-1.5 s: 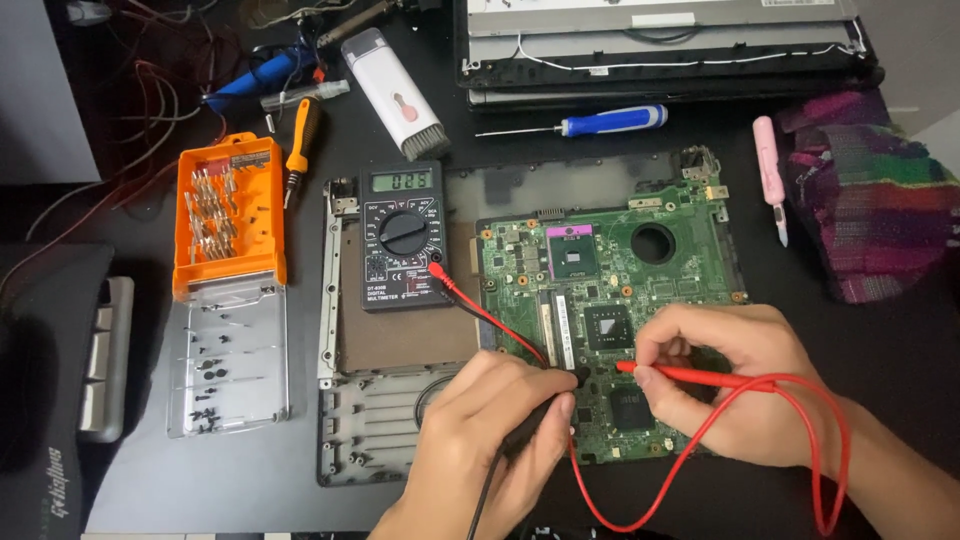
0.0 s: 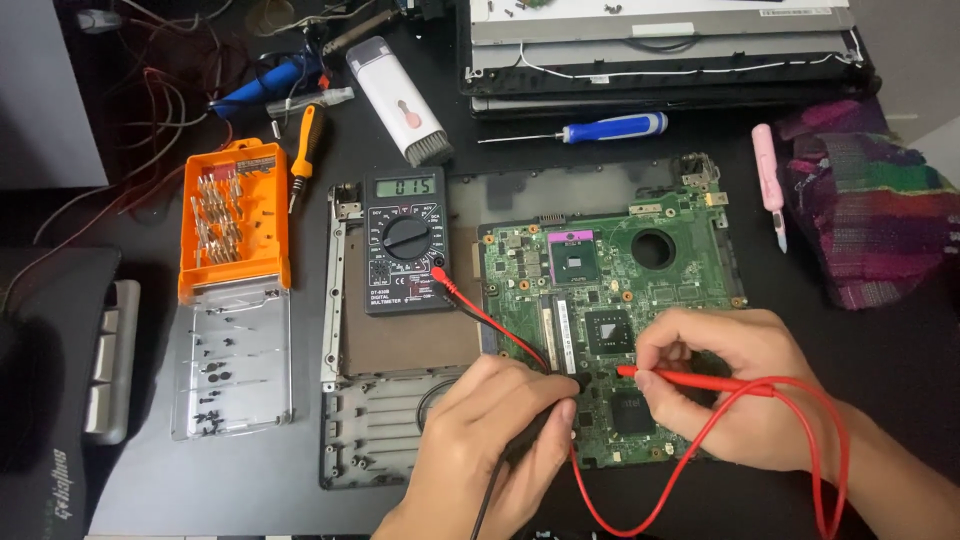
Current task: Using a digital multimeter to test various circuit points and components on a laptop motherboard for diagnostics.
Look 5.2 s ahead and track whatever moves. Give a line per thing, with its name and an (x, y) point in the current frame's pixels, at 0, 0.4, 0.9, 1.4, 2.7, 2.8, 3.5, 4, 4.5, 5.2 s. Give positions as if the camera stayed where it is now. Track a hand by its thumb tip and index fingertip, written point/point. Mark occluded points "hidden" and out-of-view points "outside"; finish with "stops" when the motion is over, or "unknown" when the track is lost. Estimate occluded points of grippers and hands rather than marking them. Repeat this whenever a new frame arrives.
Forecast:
black multimeter probe: (534, 422) (534, 421) (533, 422) (534, 422) (537, 421) (537, 421) (565, 425) stops
left hand: (566, 402)/(576, 395) (567, 404)/(577, 397) (567, 404)/(575, 393) (567, 401)/(578, 394) (568, 405)/(577, 396) (569, 406)/(577, 396) (587, 414)/(594, 399) stops

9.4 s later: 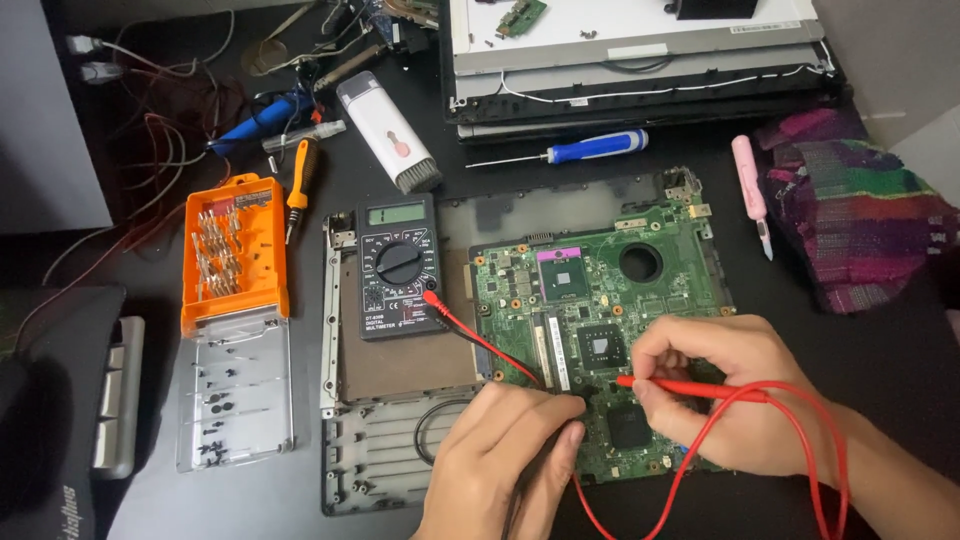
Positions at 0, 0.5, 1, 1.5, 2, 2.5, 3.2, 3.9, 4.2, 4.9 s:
red multimeter probe: (689, 388) (688, 387) (687, 388) (687, 388) (687, 388) (688, 388) (687, 391) (700, 378) stops
right hand: (634, 379)/(651, 394) (635, 381)/(651, 395) (634, 382)/(652, 395) (635, 383)/(650, 395) (637, 382)/(648, 394) (634, 380)/(651, 393) (633, 382)/(651, 397) (641, 369)/(656, 376) (644, 339)/(664, 379) (640, 342)/(660, 377)

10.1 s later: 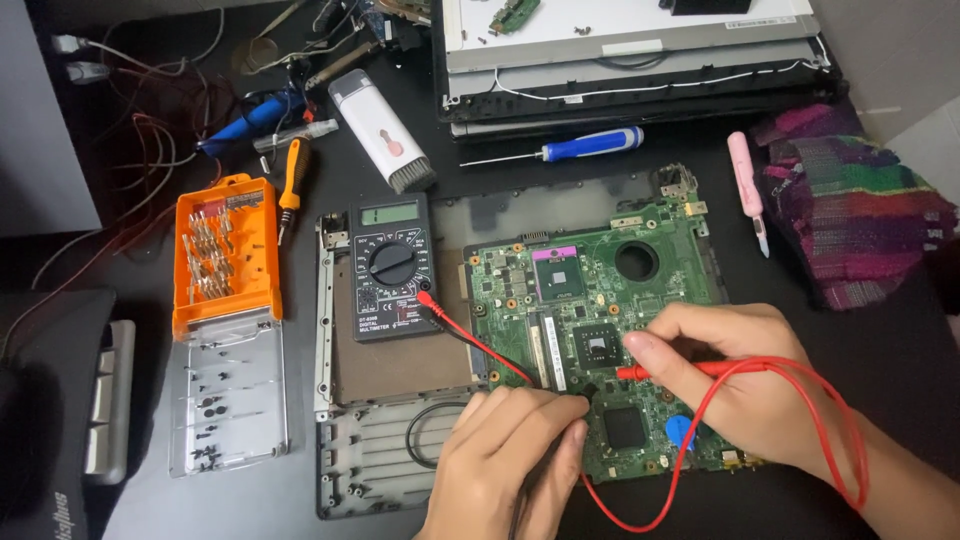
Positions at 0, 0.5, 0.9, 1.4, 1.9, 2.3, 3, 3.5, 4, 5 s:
right hand: (633, 340)/(652, 375) (634, 341)/(652, 374) (638, 335)/(669, 380) stops

